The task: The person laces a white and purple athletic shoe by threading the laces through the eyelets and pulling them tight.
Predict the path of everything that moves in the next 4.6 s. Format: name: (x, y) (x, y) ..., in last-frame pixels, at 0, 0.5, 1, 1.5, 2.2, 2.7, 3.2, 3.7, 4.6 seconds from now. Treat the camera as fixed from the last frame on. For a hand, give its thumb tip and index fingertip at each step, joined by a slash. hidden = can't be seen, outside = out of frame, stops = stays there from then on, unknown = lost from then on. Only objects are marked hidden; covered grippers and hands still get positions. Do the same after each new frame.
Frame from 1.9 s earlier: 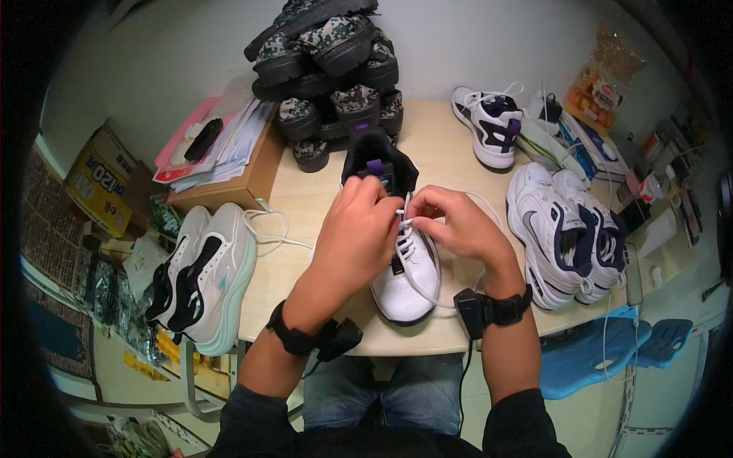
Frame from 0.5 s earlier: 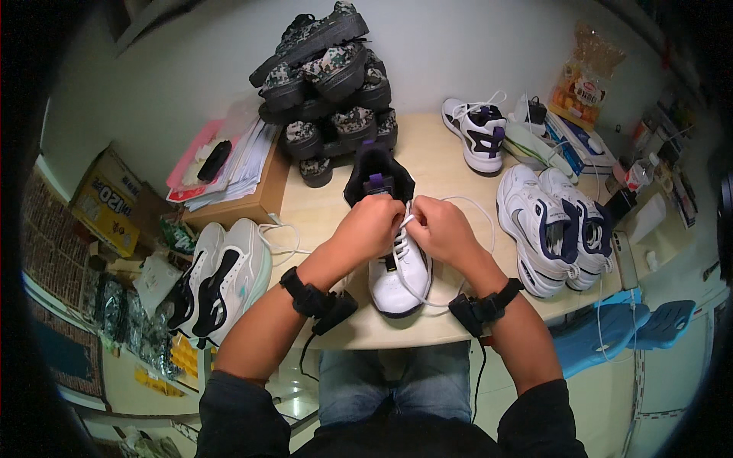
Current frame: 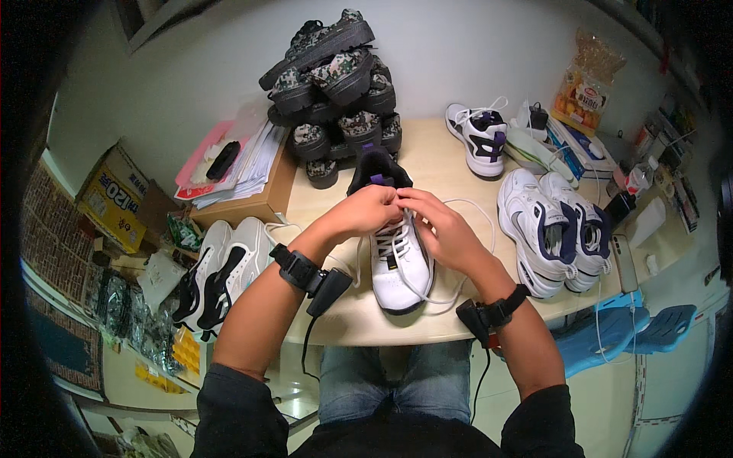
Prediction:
white shoelace: (402, 227) (399, 226) (385, 240) (397, 254) (408, 253) (391, 243) (371, 236) (373, 246) (381, 247)
left hand: (400, 210)/(394, 215) (389, 207)/(381, 211) (358, 214)/(352, 242) (387, 263)/(385, 279) (396, 257)/(387, 260) (268, 174)/(276, 188) (258, 179)/(271, 178) (323, 261)/(319, 266) (369, 245)/(371, 241)
right hand: (422, 221)/(404, 200) (417, 216)/(405, 206) (385, 249)/(377, 224) (390, 272)/(397, 239) (429, 254)/(418, 249) (508, 197)/(508, 217) (330, 291)/(335, 280) (348, 267)/(354, 270) (380, 234)/(388, 242)

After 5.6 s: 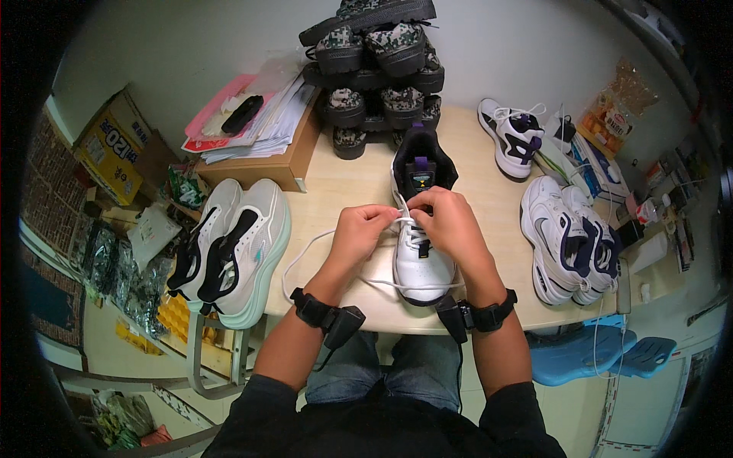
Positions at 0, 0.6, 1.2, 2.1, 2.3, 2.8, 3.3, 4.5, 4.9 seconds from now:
left hand: (393, 208)/(398, 212) (403, 202)/(400, 213) (398, 199)/(397, 212) (398, 199)/(397, 210) (398, 200)/(397, 211) (405, 222)/(406, 209) (407, 214)/(404, 214) (413, 218)/(410, 211) (399, 210)/(402, 225)
right hand: (414, 210)/(412, 205) (470, 183)/(470, 183) (437, 208)/(441, 208) (472, 172)/(474, 176) (536, 155)/(536, 158) (430, 211)/(429, 202) (440, 217)/(435, 206) (421, 213)/(425, 217) (425, 207)/(422, 203)

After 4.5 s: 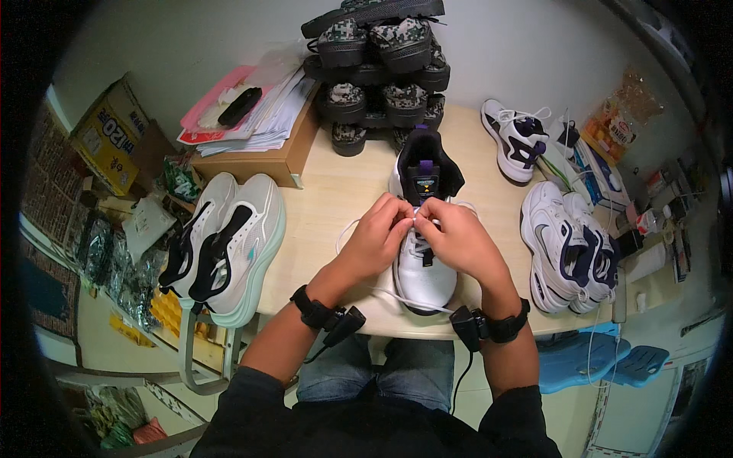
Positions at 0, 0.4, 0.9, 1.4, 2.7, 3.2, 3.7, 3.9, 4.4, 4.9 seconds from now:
left hand: (411, 220)/(408, 212) (397, 211)/(399, 226) (402, 210)/(404, 220) (397, 214)/(398, 223) (392, 203)/(396, 216) (402, 221)/(399, 213) (415, 226)/(409, 214) (413, 228)/(414, 207) (406, 224)/(410, 206) (412, 219)/(411, 209)
right hand: (419, 215)/(423, 218) (424, 208)/(420, 204) (417, 213)/(417, 210) (417, 210)/(415, 210) (423, 209)/(423, 207) (423, 206)/(420, 207) (426, 206)/(430, 211) (429, 208)/(436, 217) (430, 200)/(438, 196) (442, 213)/(447, 223)

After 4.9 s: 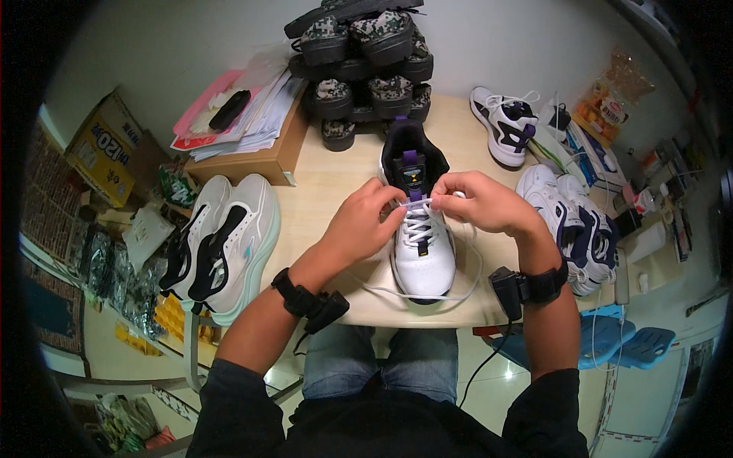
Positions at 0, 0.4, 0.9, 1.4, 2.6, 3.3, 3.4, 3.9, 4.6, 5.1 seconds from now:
left hand: (403, 209)/(402, 198) (394, 198)/(391, 199) (406, 204)/(396, 201) (412, 233)/(397, 239) (391, 210)/(391, 200) (402, 225)/(408, 218) (406, 216)/(411, 209) (408, 208)/(418, 197) (416, 201)/(421, 193) (418, 199)/(418, 196)
right hand: (432, 201)/(438, 211) (452, 193)/(458, 196) (439, 192)/(444, 195) (449, 197)/(451, 206) (464, 208)/(466, 206) (485, 206)/(484, 202) (478, 219)/(478, 215) (449, 192)/(463, 171) (438, 196)/(445, 190) (437, 197)/(440, 191)

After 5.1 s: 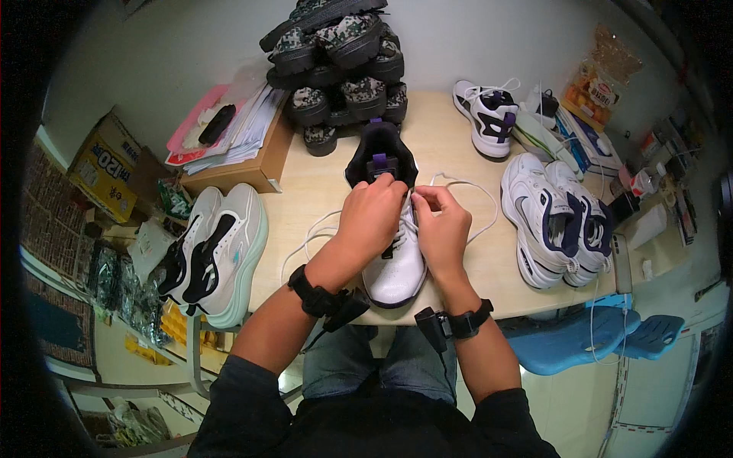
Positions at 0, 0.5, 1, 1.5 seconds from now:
white shoelace: (408, 215) (395, 215) (385, 216) (372, 222)
left hand: (398, 197)/(399, 193) (378, 183)/(382, 183) (296, 183)/(305, 186) (299, 233)/(297, 231)
right hand: (417, 193)/(420, 187) (421, 205)/(408, 182) stops

